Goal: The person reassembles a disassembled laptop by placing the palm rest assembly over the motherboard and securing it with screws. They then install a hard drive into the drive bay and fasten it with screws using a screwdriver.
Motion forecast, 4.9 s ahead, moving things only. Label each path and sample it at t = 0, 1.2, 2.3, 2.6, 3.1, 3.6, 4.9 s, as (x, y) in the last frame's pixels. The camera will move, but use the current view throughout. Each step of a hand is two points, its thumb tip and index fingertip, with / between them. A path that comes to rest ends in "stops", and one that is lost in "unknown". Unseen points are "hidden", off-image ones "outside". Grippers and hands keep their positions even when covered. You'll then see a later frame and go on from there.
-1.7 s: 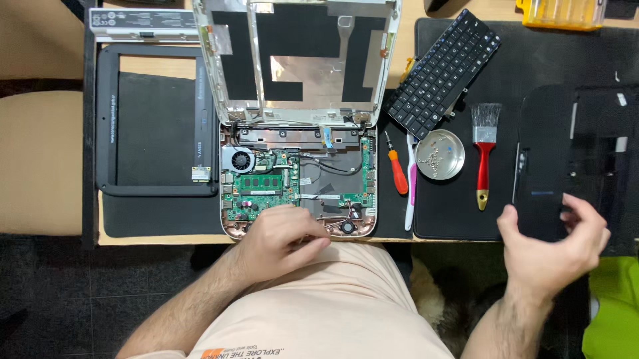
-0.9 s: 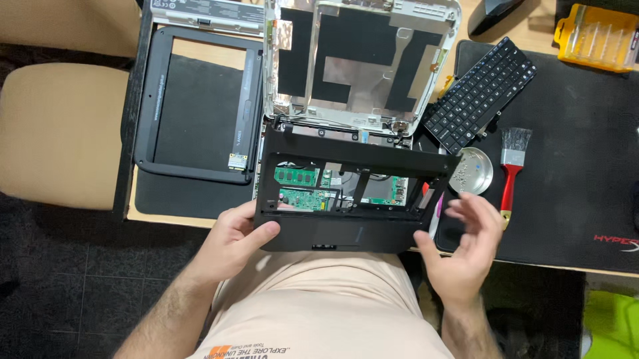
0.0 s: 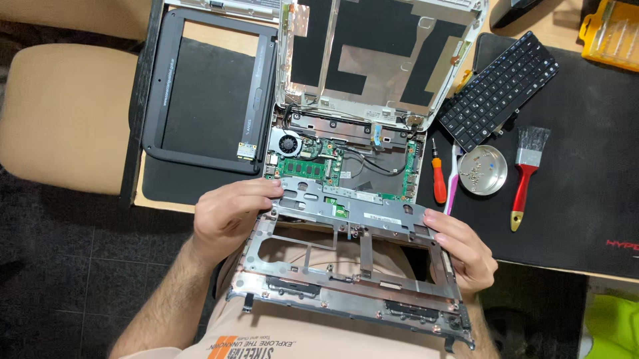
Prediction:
black palm rest assembly: (351, 257) (358, 190) (348, 179) (347, 178) (346, 202) (346, 207) (342, 191)
left hand: (265, 205)/(271, 206) (269, 197)/(266, 185) (270, 178)/(267, 161) (270, 183)/(266, 167) (265, 195)/(264, 198) (351, 122)/(352, 112) (348, 115)/(366, 94)
right hand: (433, 253)/(438, 235) (417, 234)/(451, 211) (415, 215)/(436, 180) (412, 219)/(433, 185) (413, 239)/(429, 202) (417, 237)/(431, 201) (422, 221)/(433, 192)

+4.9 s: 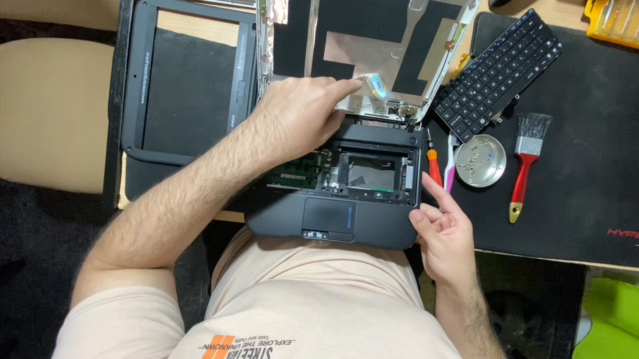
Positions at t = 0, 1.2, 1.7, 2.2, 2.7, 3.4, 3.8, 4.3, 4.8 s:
black palm rest assembly: (334, 185) (350, 183) (342, 180) (337, 176) (336, 173) (337, 171) (338, 171) (335, 172) (338, 196)
open laptop chassis: (347, 110) (347, 110) (347, 110) (347, 110) (347, 110) (347, 110) (347, 110) (339, 104) (344, 127)
left hand: (334, 108)/(353, 84) (343, 162)/(339, 161) (331, 166)/(324, 166) (314, 180)/(310, 179) (313, 179)/(309, 178) (312, 180)/(307, 179) (264, 170)/(262, 147) (255, 177)/(251, 147) (254, 186)/(252, 153)
right hand: (416, 215)/(428, 183) (422, 212)/(437, 178) (420, 214)/(433, 183) (413, 208)/(430, 174) (413, 203)/(428, 168) (381, 202)/(418, 157) (377, 202)/(417, 156) (398, 184)/(415, 157) (425, 198)/(425, 177)

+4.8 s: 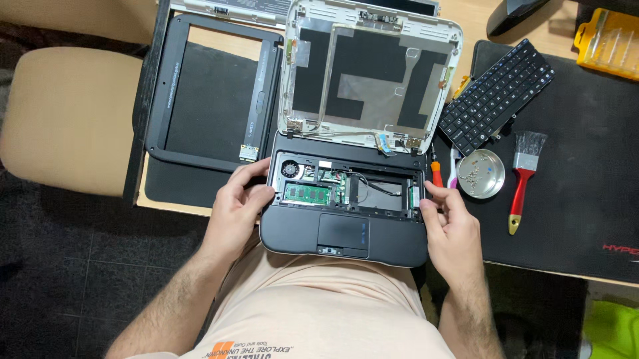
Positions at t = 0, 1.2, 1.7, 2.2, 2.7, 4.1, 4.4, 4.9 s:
black palm rest assembly: (346, 201) (337, 226) (339, 227) (340, 224) (340, 221) (343, 204) (339, 199) (340, 198)
open laptop chassis: (355, 136) (341, 158) (342, 159) (344, 155) (347, 152) (353, 137) stops
left hand: (268, 188)/(268, 158) (284, 172)/(285, 144) (281, 170)/(283, 147) (267, 169)/(274, 138) (268, 174)/(275, 146) (281, 223)/(273, 168) (287, 224)/(275, 169) (291, 227)/(276, 171)
right hand: (428, 207)/(428, 188) (402, 181)/(410, 150) (417, 177)/(418, 153) (427, 172)/(425, 149) (439, 176)/(434, 156) (401, 229)/(426, 175) (392, 223)/(404, 187) (379, 235)/(407, 192)

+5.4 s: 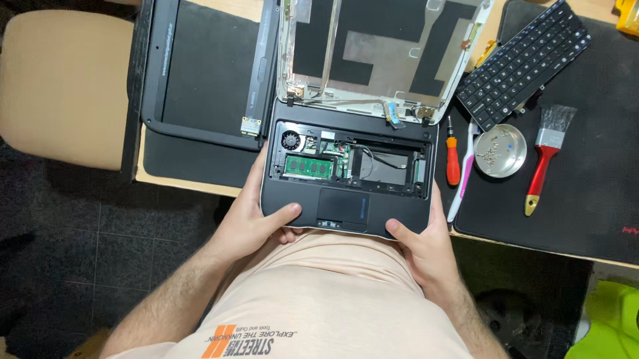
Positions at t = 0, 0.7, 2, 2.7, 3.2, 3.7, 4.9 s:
black palm rest assembly: (349, 170) (350, 170) (354, 191) (346, 183) (352, 174) (354, 167) (354, 167)
open laptop chassis: (359, 104) (359, 104) (361, 118) (357, 113) (363, 105) stops
left hand: (298, 207)/(269, 138) (271, 191)/(284, 161) (267, 167)/(283, 171) (265, 162)/(271, 142) (276, 180)/(266, 139) (298, 217)/(284, 156) (329, 209)/(335, 125)
right hand: (388, 221)/(426, 171) (425, 205)/(409, 191) (441, 180)/(429, 167) (427, 186)/(428, 164) (407, 192)/(436, 166) (388, 215)/(421, 172) (366, 225)/(368, 139)

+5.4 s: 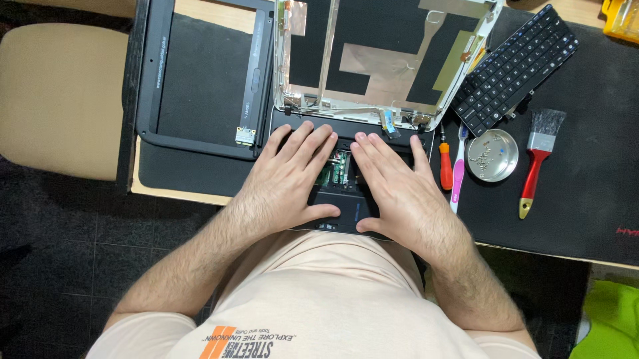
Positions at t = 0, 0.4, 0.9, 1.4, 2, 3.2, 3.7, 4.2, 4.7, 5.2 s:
orange-handled screwdriver: (445, 163) (445, 163) (445, 163) (445, 163) (445, 163) (445, 163) (445, 163) (448, 164) (459, 170) (517, 142)
left hand: (339, 214)/(333, 135) (305, 233)/(306, 219) (299, 225)/(305, 223) (291, 225)/(294, 223) (278, 227)/(277, 227) (349, 191)/(337, 147) (349, 193)/(338, 147) (343, 187)/(336, 140) (338, 187)/(327, 139) (335, 192)/(326, 150)
right hand: (362, 232)/(354, 145) (369, 238)/(364, 226) (373, 238)/(369, 233) (364, 243)/(353, 231) (380, 237)/(380, 237) (357, 179)/(378, 143) (366, 181)/(378, 150) (439, 171)/(452, 166) (453, 172)/(461, 155) (486, 142)/(511, 144)

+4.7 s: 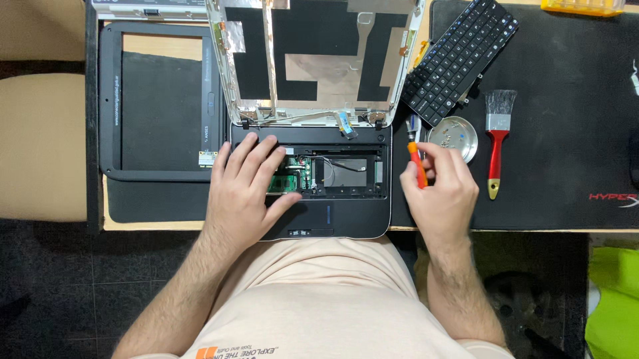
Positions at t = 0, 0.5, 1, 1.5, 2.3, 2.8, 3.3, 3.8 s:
orange-handled screwdriver: (416, 162) (466, 126) (449, 98) (476, 96) (470, 62) (516, 67) (391, 224) (357, 236)
black laptop keyboard: (459, 61) (459, 61) (463, 52) (465, 51) (475, 23) (466, 32) stops
hard drive in caddy: hidden hidden hidden hidden (448, 73) (478, 89) (351, 207) (327, 218)
left hand: (303, 195)/(284, 150) (301, 200)/(285, 160) (300, 198)/(285, 161) (299, 198)/(286, 162) (296, 196)/(286, 162) (298, 196)/(286, 162) (317, 214)/(316, 187) (306, 214)/(299, 196)
right hand: (414, 163)/(416, 146) (440, 131)/(462, 129) (421, 113)/(446, 102) (458, 103)/(467, 106) (438, 96)/(464, 60) (487, 116)/(490, 75) (353, 231)/(383, 223) (325, 233)/(352, 232)

